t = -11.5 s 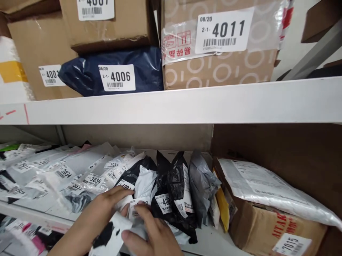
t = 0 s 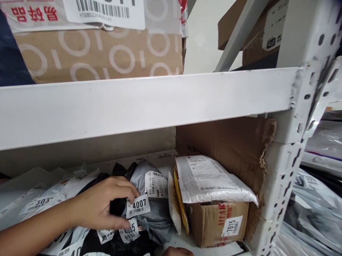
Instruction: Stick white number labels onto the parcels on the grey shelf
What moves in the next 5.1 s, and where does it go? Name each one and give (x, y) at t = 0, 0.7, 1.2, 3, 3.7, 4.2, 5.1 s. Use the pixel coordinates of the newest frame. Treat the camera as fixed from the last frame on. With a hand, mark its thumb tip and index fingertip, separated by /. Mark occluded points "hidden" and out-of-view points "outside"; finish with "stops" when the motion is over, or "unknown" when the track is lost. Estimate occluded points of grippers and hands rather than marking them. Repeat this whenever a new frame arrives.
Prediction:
white number label 4007: (138, 206) (139, 208) (139, 209) (140, 211) (138, 212) (134, 213) (131, 208)
white number label 4006: hidden (132, 196) (145, 194) hidden (147, 244) (150, 239) outside
left hand: (131, 219)/(133, 206) (139, 204)/(139, 210) (135, 200)/(135, 205) (134, 201)/(137, 210) (143, 203)/(140, 208) (136, 208)/(133, 212) (133, 212)/(156, 203)

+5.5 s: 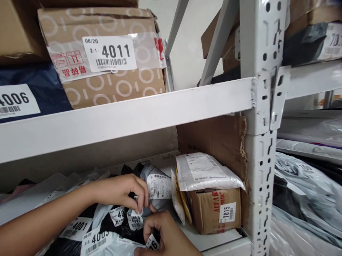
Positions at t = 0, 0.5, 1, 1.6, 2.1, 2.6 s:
white number label 4007: (138, 208) (130, 198) (109, 189) (125, 192) (131, 184) (132, 190)
white number label 4006: (152, 243) (151, 241) (156, 226) (144, 197) (145, 196) hidden
grey plastic mailer parcel: (157, 187) (157, 187) (157, 187) (156, 184) (156, 183) (159, 180)
left hand: (144, 211)/(139, 219) (129, 199)/(125, 201) (116, 186)/(103, 195) (130, 200)/(127, 202) (143, 185)/(133, 195) (137, 196)/(134, 196)
right hand: outside/(146, 244) (131, 255)/(145, 246) (155, 208)/(154, 216) (148, 196)/(146, 197) (152, 202)/(143, 196) (162, 196)/(156, 183)

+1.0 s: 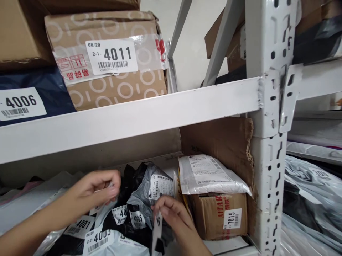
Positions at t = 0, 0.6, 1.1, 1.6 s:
white number label 4007: (111, 189) (128, 192) (133, 184) (134, 190)
white number label 4006: (158, 228) (146, 198) (147, 197) hidden
grey plastic mailer parcel: (157, 188) (158, 185) (158, 184) (161, 181)
left hand: (118, 186)/(106, 195) (133, 200)/(129, 202) (145, 186)/(135, 196) (139, 196)/(136, 197)
right hand: (157, 210)/(156, 218) (151, 196)/(148, 198) (154, 203)/(145, 197) (164, 198)/(158, 184)

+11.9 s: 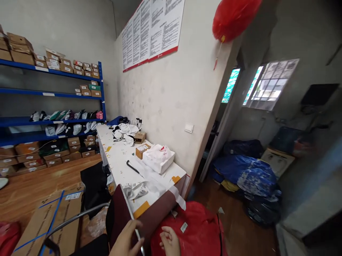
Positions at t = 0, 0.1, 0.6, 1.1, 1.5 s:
long strip of white number labels: (138, 191) (138, 191) (152, 162) (157, 158) (162, 153)
right hand: (160, 228)/(162, 229) (157, 210)/(159, 212) (163, 167)/(152, 176) (164, 144)/(160, 145) (183, 141)/(182, 141)

